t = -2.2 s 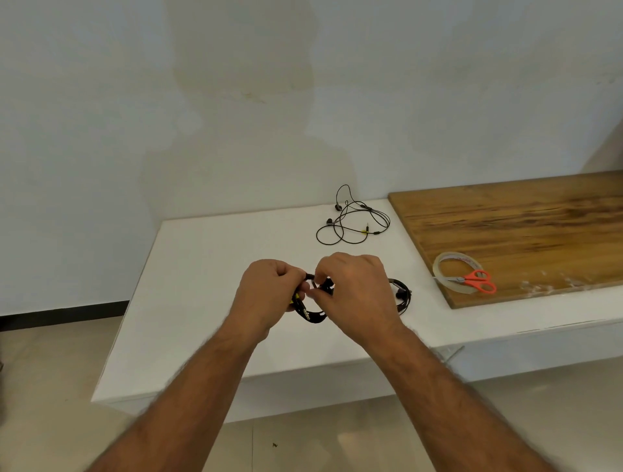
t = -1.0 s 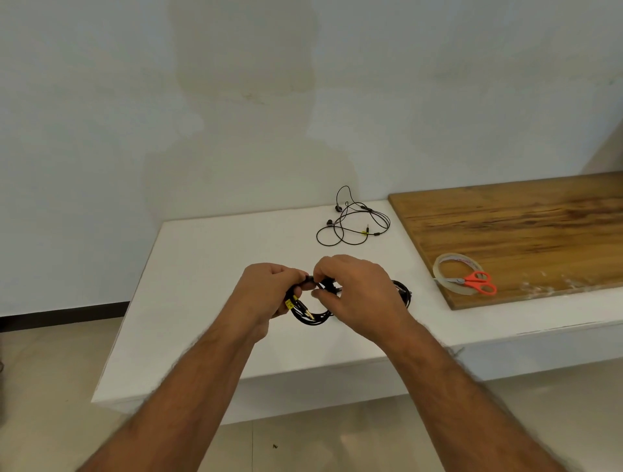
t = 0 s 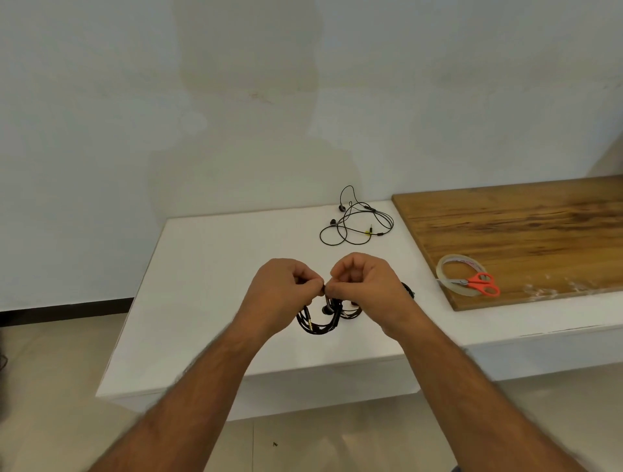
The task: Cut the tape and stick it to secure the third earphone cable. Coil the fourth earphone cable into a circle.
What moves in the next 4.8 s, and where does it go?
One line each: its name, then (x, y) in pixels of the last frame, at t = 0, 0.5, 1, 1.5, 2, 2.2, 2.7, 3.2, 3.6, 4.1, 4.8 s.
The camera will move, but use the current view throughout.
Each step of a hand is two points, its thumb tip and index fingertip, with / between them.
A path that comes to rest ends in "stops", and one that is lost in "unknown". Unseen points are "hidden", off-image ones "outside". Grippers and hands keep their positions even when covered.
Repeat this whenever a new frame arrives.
small coiled black earphones with yellow tag: (319, 311) (317, 313) (292, 302) (288, 309) stops
black earphones with yellow-tagged plug: (356, 221) (356, 221) (356, 221) (356, 221) (356, 221) (348, 223) (350, 214) (446, 26) hidden hidden hidden
left hand: (317, 282)/(323, 289) (312, 284)/(319, 291) (282, 287)/(288, 291) (274, 285)/(277, 276) (295, 256)/(296, 249) (293, 261)/(294, 254) (289, 257)/(290, 249) (335, 145)/(329, 119) unknown
right hand: (327, 291)/(331, 281) (320, 292)/(321, 285) (366, 257)/(368, 266) (361, 267)/(362, 273) (377, 233)/(385, 220) (371, 232)/(378, 231) (367, 191)/(365, 197) outside unknown

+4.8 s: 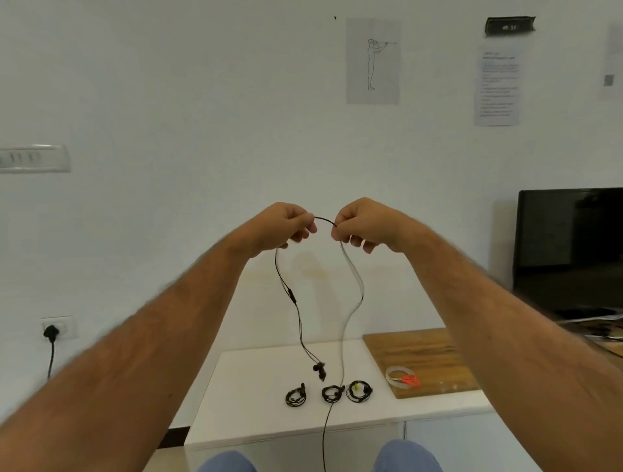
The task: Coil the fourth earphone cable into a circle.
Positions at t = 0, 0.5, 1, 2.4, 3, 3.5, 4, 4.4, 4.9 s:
black earphones with yellow-tagged plug: (325, 221) (324, 263) (332, 260) (356, 235) (346, 215) (356, 270) (377, 236) (381, 240) (390, 242)
left hand: (313, 215)/(317, 232) (321, 221)/(329, 233) (325, 233)/(333, 244) (326, 209)/(324, 226) (326, 221)/(324, 241) (341, 217)/(339, 234) (327, 208)/(338, 237) (349, 227)/(353, 255) (366, 215)/(369, 247)
right hand: (337, 237)/(338, 239) (326, 213)/(329, 218) (314, 217)/(321, 240) (382, 208)/(376, 225) (362, 208)/(365, 211) (338, 222)/(329, 226) (358, 181)/(360, 184) (373, 173)/(374, 175) (384, 199)/(385, 203)

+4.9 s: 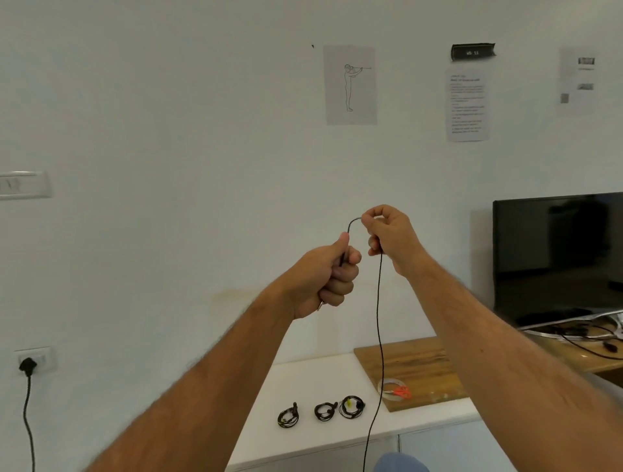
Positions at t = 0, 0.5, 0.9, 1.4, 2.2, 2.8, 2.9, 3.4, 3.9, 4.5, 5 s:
black earphones with yellow-tagged plug: (370, 258) (329, 304) (329, 323) (345, 309) (319, 311) (339, 297) (340, 298) (335, 315) (338, 327) (305, 338) (304, 308)
left hand: (345, 233)/(349, 264) (336, 234)/(348, 246) (338, 270)/(351, 281) (346, 284)/(348, 319) (325, 254)/(344, 260) (341, 278)/(353, 308) (344, 278)/(355, 308) (338, 266)/(353, 276) (350, 292)/(364, 325) (314, 318)/(306, 337) (308, 280)/(304, 301)
right hand: (363, 216)/(365, 220) (328, 318)/(333, 329) (338, 333)/(332, 336) (350, 297)/(350, 301) (325, 344)/(313, 341) (348, 281)/(354, 277) (351, 279)/(353, 277) (337, 342)/(326, 347) (352, 311)/(354, 310) (312, 325)/(307, 325) (297, 298)/(297, 303)

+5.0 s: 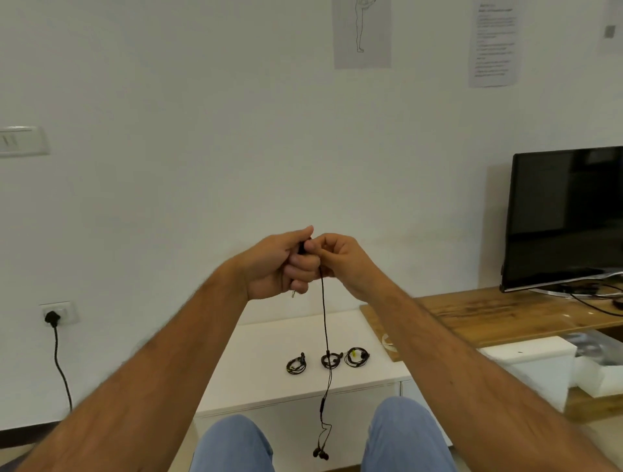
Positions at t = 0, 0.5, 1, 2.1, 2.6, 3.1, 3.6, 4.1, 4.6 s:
black earphones with yellow-tagged plug: (310, 259) (304, 235) (323, 245) (312, 240) (346, 258) (349, 244) (329, 232) (323, 281) (326, 280)
left hand: (313, 229)/(309, 250) (310, 200)/(330, 207) (331, 218)/(338, 252) (320, 214)/(335, 229) (357, 223)/(352, 262) (355, 205)/(355, 224) (330, 194)/(354, 215) (354, 239)/(348, 290) (341, 225)/(322, 275)
right hand: (302, 249)/(303, 255) (315, 293)/(306, 294) (342, 221)/(345, 220) (339, 272)/(337, 275) (354, 232)/(351, 227) (341, 252)/(340, 261) (336, 278)/(327, 280) (347, 268)/(346, 276) (345, 266)/(338, 261)

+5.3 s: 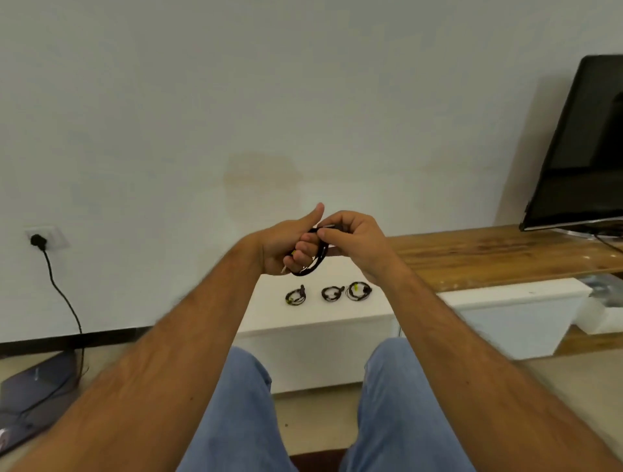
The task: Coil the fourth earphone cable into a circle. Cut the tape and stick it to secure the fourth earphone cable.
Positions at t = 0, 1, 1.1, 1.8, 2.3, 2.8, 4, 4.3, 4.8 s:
black earphones with yellow-tagged plug: (310, 252) (252, 300) (250, 303) stops
left hand: (321, 204)/(305, 239) (248, 294)/(248, 294) (244, 295)/(244, 298) (244, 299)/(241, 303) (244, 292)/(240, 290) (281, 273)/(280, 273) (390, 288)/(387, 284) (388, 284)/(386, 278) (385, 282)/(385, 281)
right hand: (320, 235)/(318, 231) (258, 290)/(258, 291) (255, 294)/(255, 295) (259, 291)/(257, 291) (264, 285)/(262, 289) (299, 277)/(297, 280) (405, 283)/(405, 277) stops

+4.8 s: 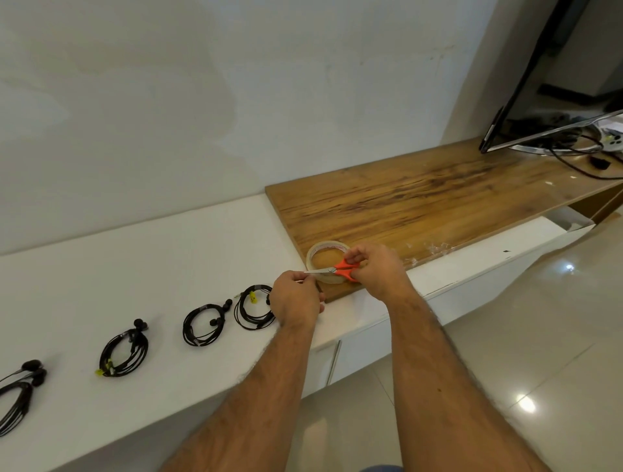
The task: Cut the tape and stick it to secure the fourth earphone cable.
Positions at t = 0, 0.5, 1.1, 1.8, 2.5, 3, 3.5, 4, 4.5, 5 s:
orange-handled scissors: (338, 271) (333, 261) (330, 265) (338, 318) (332, 305) (337, 293) (336, 265) (331, 260) (324, 266) (315, 275)
short strip of clear tape: hidden hidden hidden (305, 293) (301, 297) (297, 290) (276, 289) (260, 290) (239, 298) (140, 332)
left hand: (306, 275)/(307, 274) (302, 279)/(307, 281) (293, 304)/(302, 306) (296, 297)/(300, 300) (293, 296)/(297, 302) (289, 293)/(295, 296) (268, 288)/(274, 290) (255, 292)/(258, 292) (233, 300)/(236, 299) (129, 334)/(130, 335)
right hand: (342, 273)/(343, 257) (339, 269)/(339, 255) (332, 272)/(338, 258) (336, 315)/(327, 328) (327, 310)/(324, 311) (337, 302)/(333, 295) (344, 263)/(341, 260) (337, 261)/(337, 256) (255, 245)/(262, 255) (175, 325)/(165, 327)

